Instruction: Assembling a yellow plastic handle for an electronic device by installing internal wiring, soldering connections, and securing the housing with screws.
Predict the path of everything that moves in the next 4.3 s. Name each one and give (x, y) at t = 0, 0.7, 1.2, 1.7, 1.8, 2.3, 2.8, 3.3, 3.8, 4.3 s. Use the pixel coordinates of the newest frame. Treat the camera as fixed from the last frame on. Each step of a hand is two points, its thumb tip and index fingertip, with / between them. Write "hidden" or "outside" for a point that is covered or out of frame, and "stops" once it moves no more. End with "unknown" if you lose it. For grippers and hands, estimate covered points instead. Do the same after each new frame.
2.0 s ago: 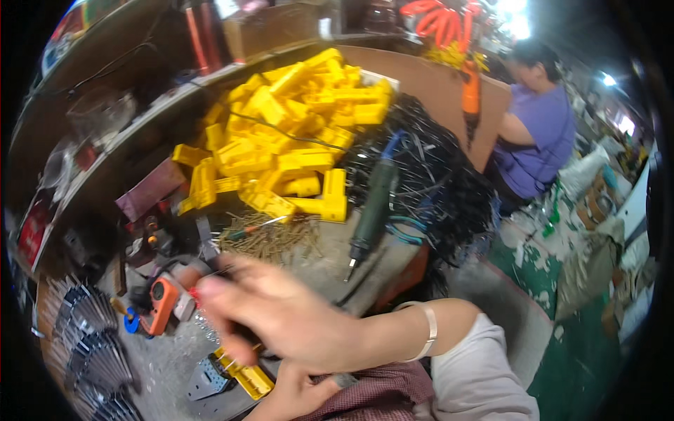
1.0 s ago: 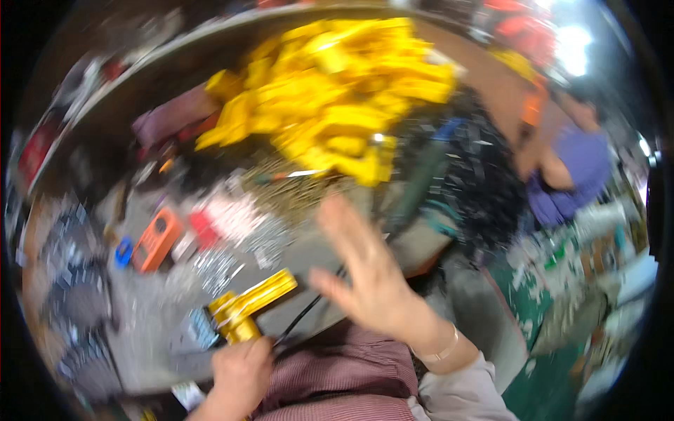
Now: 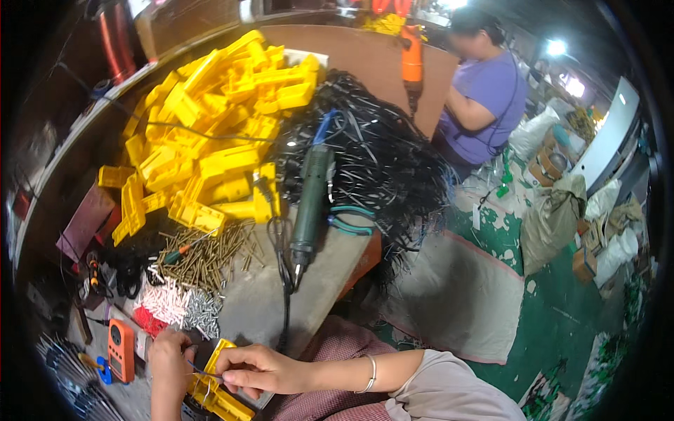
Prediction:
black power cord: (284, 279) (283, 279) (281, 289) (252, 310) (249, 313) (239, 317) (243, 316) (249, 307) (237, 292) (241, 296)
white insulating sleeve: hidden hidden (203, 388) (196, 378) (195, 381) (201, 392) (224, 385) (248, 377) (223, 332) (231, 354)
white insulating sleeve: (204, 329) (204, 329) (204, 329) (204, 329) (204, 329) (204, 329) (204, 329) (204, 329) (192, 346) (178, 366)
left hand: (188, 352)/(183, 347) (191, 385)/(188, 378) (208, 391)/(201, 389) (200, 395)/(191, 381) (197, 396)/(190, 383) (202, 397)/(193, 389) (212, 403)/(209, 395) (206, 388)/(203, 372) (207, 330)/(208, 322) (185, 371)/(181, 361)
right hand: (224, 376)/(224, 380) (209, 385)/(209, 380) (214, 387)/(214, 382) (225, 384)/(225, 381) (227, 384)/(226, 382) (228, 385)/(231, 384) (232, 391)/(238, 388) (244, 399)/(222, 372) (215, 337)/(219, 338) (216, 363)/(220, 361)

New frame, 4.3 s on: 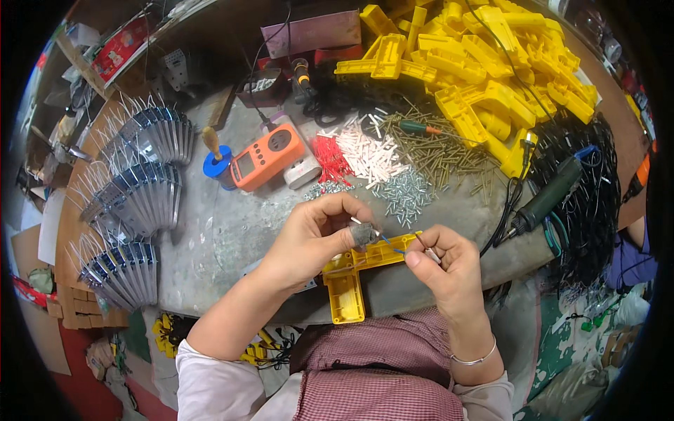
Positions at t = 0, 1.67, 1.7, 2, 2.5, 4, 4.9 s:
black power cord: (503, 219) (488, 228) (489, 228) (491, 223) (496, 226) (458, 228) (454, 235)
left hand: (369, 235)/(367, 222) (298, 281)/(317, 266) (277, 271)/(293, 254) (305, 205)/(302, 199) (298, 212)/(299, 205) (340, 274)/(344, 261) (328, 278)/(338, 263)
right hand: (406, 251)/(409, 253) (389, 296)/(388, 283) (392, 291)/(391, 280) (414, 253)/(411, 272) (391, 275)/(384, 273) (375, 270)/(365, 260) (362, 263)/(358, 257)

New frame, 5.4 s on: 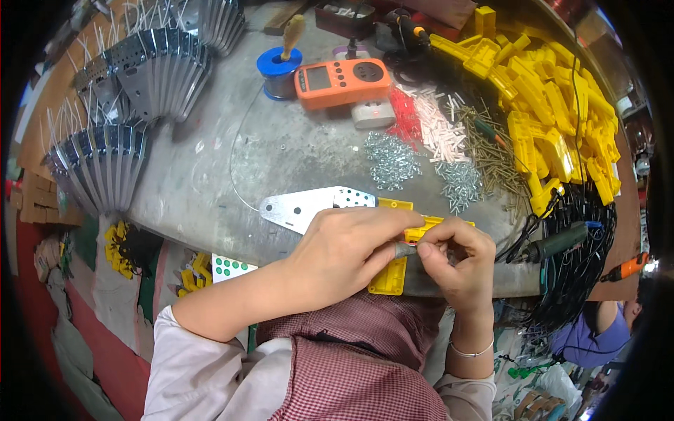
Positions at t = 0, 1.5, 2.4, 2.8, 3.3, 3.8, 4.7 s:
yellow handle half with metal heating plate: (374, 216) (385, 235) (388, 245) (387, 241) (381, 256) (389, 248) (381, 254)
left hand: (388, 246)/(410, 227) (382, 258)/(405, 249) (386, 218)/(398, 206) (389, 220)/(398, 209) (385, 238)/(404, 226) (389, 237)/(404, 226) (392, 244)/(409, 236)
right hand: (419, 245)/(425, 245) (414, 262)/(424, 252) (426, 241)/(428, 233) (430, 228)/(431, 214) (420, 234)/(427, 236) (425, 298)/(431, 288) (421, 237)/(416, 243)

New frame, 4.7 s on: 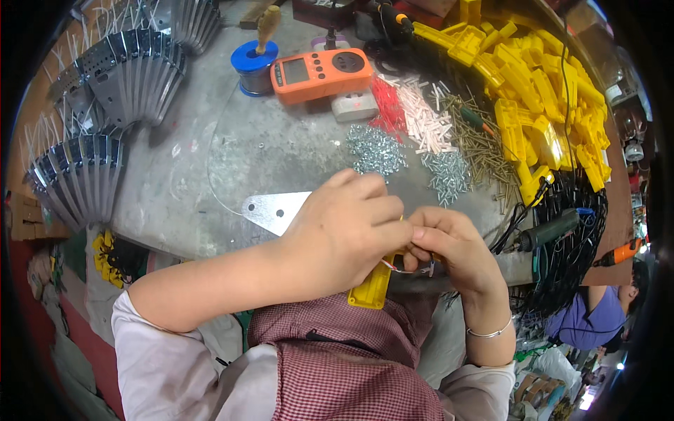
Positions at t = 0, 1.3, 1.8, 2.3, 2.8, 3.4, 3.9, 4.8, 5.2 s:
yellow handle half with metal heating plate: (369, 253) (362, 262) (367, 242) (367, 242) (367, 242) (367, 242) (375, 249) (383, 253) (385, 254)
black power cord: (508, 232) (506, 233) (499, 261) stops
blue spool of solder wire: (256, 67) (256, 67) (256, 67) (253, 70) (259, 25) (260, 33) stops
black and orange soldering iron: (401, 19) (401, 19) (401, 19) (401, 19) (401, 19) (436, 5) (545, 221) (537, 221) (555, 247)
left hand: (380, 243)/(398, 234) (384, 251)/(399, 240) (225, 232)/(230, 221) (154, 144)/(170, 131) unknown
right hand: (410, 234)/(405, 241) (412, 252)/(417, 243) (467, 203)/(453, 209) (242, 54)/(254, 21) (268, 5)/outside (428, 15)/(432, 3) (581, 190)/(553, 196) (569, 194)/(546, 197) (599, 226)/(572, 222)

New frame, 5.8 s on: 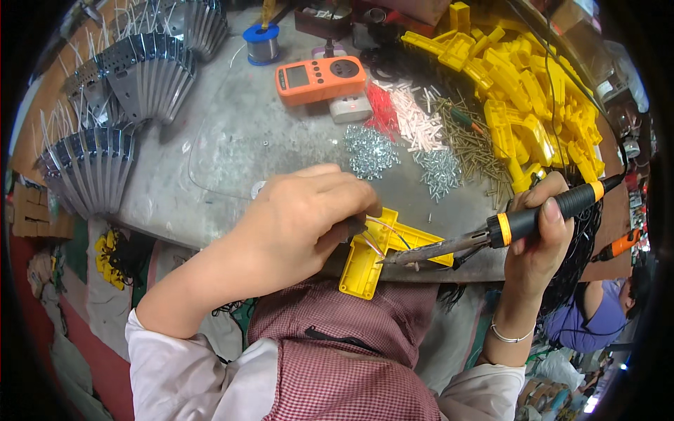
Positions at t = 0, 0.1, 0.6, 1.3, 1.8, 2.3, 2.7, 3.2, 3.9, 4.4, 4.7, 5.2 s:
yellow handle half with metal heating plate: (371, 240) (370, 240) (372, 242) (375, 223) (367, 230) (353, 233) (369, 224) (374, 230) (373, 231) (378, 245) (376, 231) (366, 234)
black power cord: (476, 250) (476, 250) (476, 250) (476, 250) (484, 239) (491, 228) (496, 220) (498, 220) (499, 218) (511, 227) (494, 196) (494, 196)
white insulating sleeve: (412, 265) (412, 265) (412, 265) (412, 265) (409, 257) (406, 250) (404, 245) (389, 266) stops
white insulating sleeve: hidden hidden hidden hidden hidden hidden (442, 250) hidden hidden (386, 245) (373, 256) (367, 250)
black and orange soldering iron: (512, 225) (511, 226) (511, 225) (536, 151) (401, 32) hidden hidden hidden hidden (389, 22) stops
small green and orange screwdriver: (470, 123) (470, 123) (470, 123) (470, 123) (470, 123) (470, 123) (470, 123) (470, 123) (470, 123) (470, 123) (460, 117) (507, 184)
left hand: (339, 227)/(367, 212) (341, 230)/(369, 215) (345, 235)/(370, 220) (359, 260)/(378, 239) (386, 250)/(399, 231) (391, 260)/(400, 233) (354, 246)/(377, 233) (365, 230)/(385, 207) (364, 244)/(391, 216) (364, 240)/(379, 232) (367, 250)/(372, 238) (355, 240)/(363, 230)
right hand: (552, 198)/(529, 200) (550, 198)/(528, 200) (546, 196)/(527, 200) (565, 140)/(550, 139) (413, 58)/(417, 34) (406, 269)/(414, 265) (410, 254)/(421, 248) (408, 260)/(409, 239) (409, 246)/(414, 244) (382, 280)/(389, 266) (470, 122)/(467, 112) (533, 141)/(503, 150)

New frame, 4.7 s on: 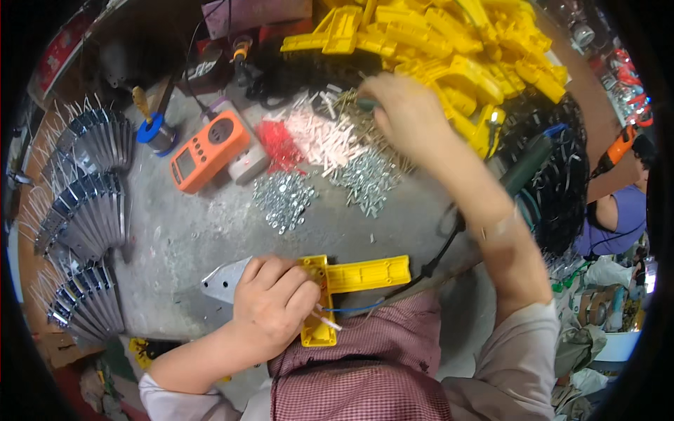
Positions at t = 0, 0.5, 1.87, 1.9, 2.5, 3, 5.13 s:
yellow handle half with metal heating plate: (314, 280) (310, 283) (278, 277) (278, 277) (302, 279) (303, 278) (307, 276)
black power cord: (448, 242) (448, 242) (448, 242) (448, 242) (448, 242) (463, 229) (432, 249)
small green and orange screwdriver: (369, 103) (421, 193) hidden hidden (384, 96) stops
left hand: (311, 303)/(307, 294) (301, 294)/(298, 287) (410, 316)/(443, 303) (428, 297)/(460, 272) (328, 339)/(329, 301) (325, 315)/(327, 291) (325, 312)/(336, 276)
right hand: (380, 105)/(372, 96) (426, 129)/(388, 161) (360, 282)/(372, 286) (358, 287)/(372, 289) (402, 256)/(371, 243) (438, 289)/(426, 278) (472, 214)/(456, 187)

